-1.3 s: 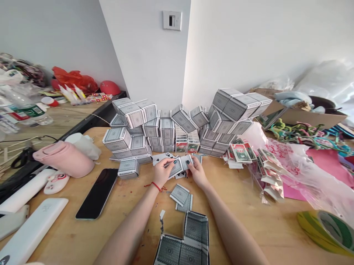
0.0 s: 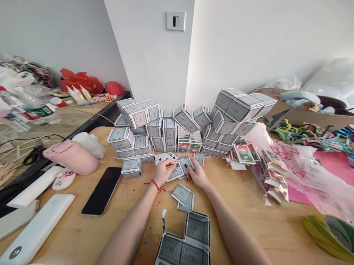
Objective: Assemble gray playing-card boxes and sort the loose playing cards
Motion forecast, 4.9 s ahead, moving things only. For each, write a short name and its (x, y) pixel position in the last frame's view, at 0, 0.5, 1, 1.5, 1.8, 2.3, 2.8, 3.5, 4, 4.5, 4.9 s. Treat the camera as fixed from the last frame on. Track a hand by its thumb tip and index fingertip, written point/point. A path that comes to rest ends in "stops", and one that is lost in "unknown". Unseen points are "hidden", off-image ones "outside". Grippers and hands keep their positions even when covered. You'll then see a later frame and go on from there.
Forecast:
strip of joined gray playing cards: (181, 167) (182, 168) (178, 169) (180, 169) (190, 163) (207, 159) (204, 158) (191, 163) (190, 164) (190, 165) (188, 167)
folded gray playing card: (199, 159) (199, 159) (199, 159) (199, 159) (196, 161) (192, 165) (189, 162) (175, 160) (174, 161) (173, 163) (172, 164)
left hand: (176, 165)/(177, 165) (175, 162)/(175, 162) (172, 163)/(173, 161) (172, 162)/(173, 159) (170, 161)/(174, 164) (189, 173)/(192, 165) (192, 168)/(187, 159) (174, 160)/(174, 162) (174, 160)/(175, 163) (177, 163)/(175, 157) (175, 161)/(174, 159)
right hand: (187, 167)/(186, 159) (187, 166)/(186, 159) (182, 169)/(181, 162) (182, 169)/(181, 162) (198, 162)/(197, 157) (215, 161)/(216, 157) (211, 159)/(211, 157) (196, 163)/(199, 161) (195, 164)/(197, 162) stops

